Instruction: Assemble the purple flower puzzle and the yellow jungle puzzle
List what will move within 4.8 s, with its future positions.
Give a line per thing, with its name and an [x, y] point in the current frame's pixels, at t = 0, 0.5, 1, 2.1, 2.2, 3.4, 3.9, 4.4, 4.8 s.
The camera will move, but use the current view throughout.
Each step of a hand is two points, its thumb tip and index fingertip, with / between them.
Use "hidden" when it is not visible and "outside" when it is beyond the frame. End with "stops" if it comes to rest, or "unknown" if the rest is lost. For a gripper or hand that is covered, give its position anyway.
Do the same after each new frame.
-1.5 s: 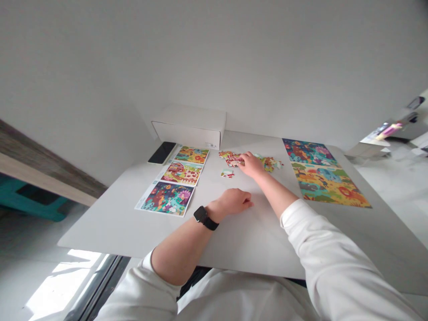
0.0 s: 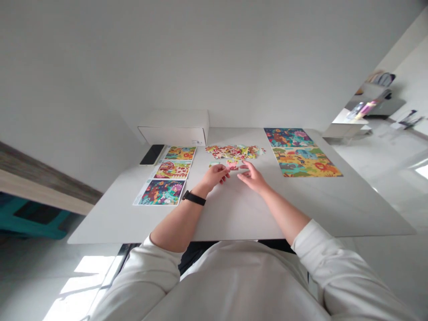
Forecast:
pink and yellow puzzle piece: [233, 167] [237, 168] [238, 169] [224, 191] [225, 195] stops
left hand: [233, 167]/[227, 175] [238, 172]/[233, 177] [237, 172]/[232, 177] [224, 186]/[223, 187] [225, 189]/[225, 190] [226, 194]/[221, 191] [220, 171]/[226, 170] [224, 171]/[229, 172] [227, 174]/[229, 174]
right hand: [237, 175]/[239, 162] [240, 172]/[240, 178] [240, 171]/[239, 177] [241, 172]/[240, 179] [240, 173]/[240, 179] [240, 175]/[240, 180] [240, 175]/[241, 180] [241, 174]/[240, 178] [239, 164]/[240, 165]

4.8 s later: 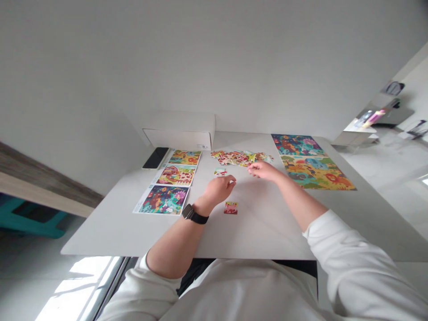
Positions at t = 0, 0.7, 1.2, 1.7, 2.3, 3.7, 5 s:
red and orange striped puzzle piece: hidden [237, 152] [245, 152] [244, 177] [238, 176] [230, 173] [227, 173]
left hand: [234, 183]/[235, 182] [230, 181]/[229, 184] [223, 176]/[225, 178] [230, 176]/[227, 187] [234, 179]/[232, 184] [218, 175]/[221, 172] [220, 176]/[224, 171]
right hand: [246, 172]/[247, 173] [235, 156]/[237, 153] [244, 151]/[248, 152] [247, 172]/[248, 173] [244, 177]/[243, 169] [235, 175]/[231, 171] [235, 175]/[228, 173]

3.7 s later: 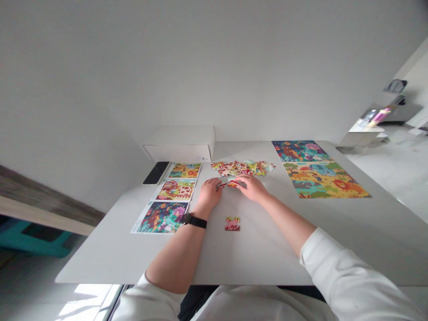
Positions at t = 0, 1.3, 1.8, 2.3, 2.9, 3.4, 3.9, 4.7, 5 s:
left hand: [220, 187]/[223, 183] [222, 188]/[225, 183] [222, 188]/[226, 183] [226, 190]/[227, 183] [221, 180]/[223, 176] [219, 173]/[220, 188] [225, 177]/[224, 190] [223, 175]/[227, 182] [216, 173]/[224, 179]
right hand: [237, 186]/[232, 182] [236, 186]/[229, 185] [237, 187]/[230, 186] [238, 188]/[231, 187] [245, 180]/[240, 177] [274, 156]/[274, 164] [285, 158]/[281, 156] [272, 172]/[273, 163] [272, 173]/[273, 168]

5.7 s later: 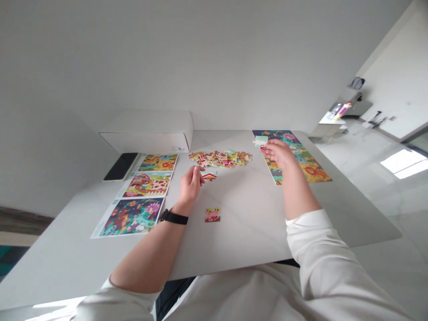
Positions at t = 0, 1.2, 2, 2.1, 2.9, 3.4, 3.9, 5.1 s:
pale green puzzle piece with red tab: [261, 142] [252, 168] [252, 172] stops
left hand: [199, 166]/[205, 172] [209, 172]/[208, 180] [210, 172]/[209, 181] [210, 173]/[209, 181] [210, 173]/[210, 181] [209, 173]/[210, 173] [209, 172]/[210, 183] [208, 172]/[209, 180]
right hand: [262, 145]/[267, 145] [256, 170]/[258, 167] [252, 174]/[248, 171] [252, 174]/[249, 171] [263, 165]/[261, 163] [259, 163]/[260, 160] [249, 163]/[249, 158] [224, 165]/[219, 156]

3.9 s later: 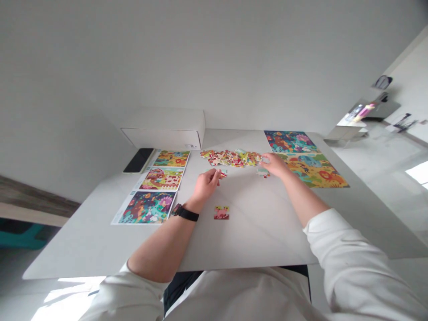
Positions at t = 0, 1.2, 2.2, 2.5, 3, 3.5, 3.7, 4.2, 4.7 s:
yellow, pink and brown puzzle piece: hidden hidden [224, 156] [225, 156] [242, 175] [239, 188] [237, 193] [236, 186] [240, 189]
left hand: [220, 170]/[220, 181] [219, 170]/[219, 178] [210, 167]/[208, 161] [210, 167]/[209, 160] [219, 170]/[218, 172] [230, 180]/[227, 178] [231, 189]/[230, 191] [230, 187]/[229, 189] [236, 194]/[232, 196]
right hand: [259, 163]/[260, 158] [234, 164]/[229, 155] [222, 159]/[219, 152] [224, 154]/[221, 148] [242, 176]/[244, 165] [242, 187]/[244, 176] [239, 192]/[239, 180] [238, 191]/[240, 189] [243, 186]/[243, 185]

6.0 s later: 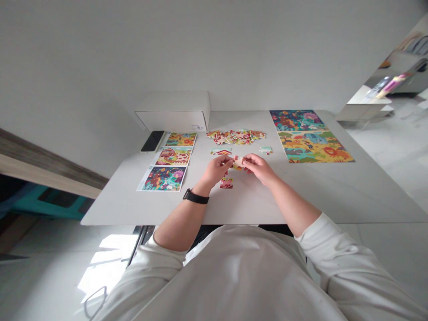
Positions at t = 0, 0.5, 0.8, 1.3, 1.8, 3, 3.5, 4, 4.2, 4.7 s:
yellow, pink and brown puzzle piece: [238, 163] [238, 165] [238, 163] [237, 162] [241, 165] [241, 170] [215, 170] [216, 183] stops
left hand: [234, 162]/[233, 165] [233, 161]/[235, 164] [232, 158]/[234, 159] [235, 162]/[232, 163] [239, 175]/[235, 173] [235, 178]/[240, 165] [213, 178]/[214, 165] [211, 188]/[214, 177] stops
right hand: [240, 163]/[242, 162] [239, 167]/[240, 164] [240, 165]/[242, 163] [239, 164]/[242, 166] [242, 160]/[244, 164] [241, 164]/[241, 166] [236, 181]/[235, 178] [232, 189]/[228, 184] stops

